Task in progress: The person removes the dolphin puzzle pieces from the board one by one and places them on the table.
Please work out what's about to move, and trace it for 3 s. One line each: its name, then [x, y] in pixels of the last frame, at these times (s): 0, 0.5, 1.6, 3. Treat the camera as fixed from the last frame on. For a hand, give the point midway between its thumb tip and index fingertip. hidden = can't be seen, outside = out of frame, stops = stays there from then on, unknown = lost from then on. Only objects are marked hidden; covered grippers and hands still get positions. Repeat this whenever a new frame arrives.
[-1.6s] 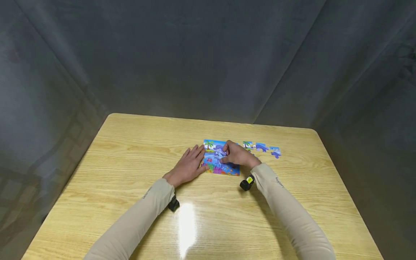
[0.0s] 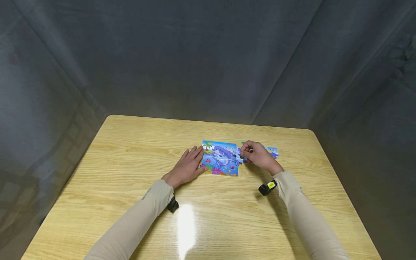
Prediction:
light blue dolphin-body puzzle piece: [238, 156] [249, 156] [264, 163] [262, 161]
right hand: [244, 154] [255, 155] [271, 159] [269, 157]

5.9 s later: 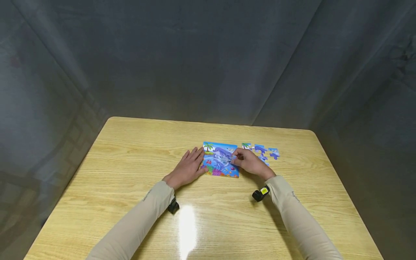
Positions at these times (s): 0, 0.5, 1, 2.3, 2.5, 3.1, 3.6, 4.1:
blue dolphin-tail edge puzzle piece: [229, 158] [231, 158] [244, 157] [273, 159] [276, 159] [278, 164] [276, 164] hidden
right hand: [234, 162] [239, 161] [250, 158] [280, 157] [284, 159] [287, 163] [285, 163] unknown

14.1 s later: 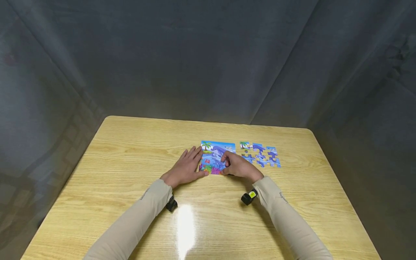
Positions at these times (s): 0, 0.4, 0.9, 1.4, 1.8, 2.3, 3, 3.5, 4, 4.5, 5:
edge puzzle piece with pink coral: [218, 170] [218, 169] [220, 167] [224, 165] [235, 164] [248, 165] [261, 170] [264, 173] stops
right hand: [223, 169] [224, 168] [225, 164] [231, 160] [242, 161] [256, 163] [269, 167] [272, 169] [271, 170] [273, 169] [266, 167]

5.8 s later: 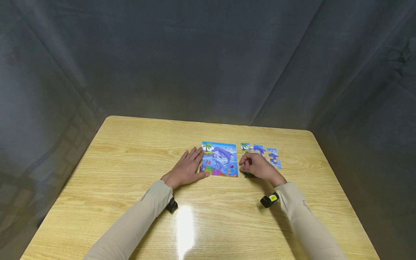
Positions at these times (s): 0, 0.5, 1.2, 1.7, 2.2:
right hand: [244, 168] [234, 167] [235, 169] [235, 165] unknown

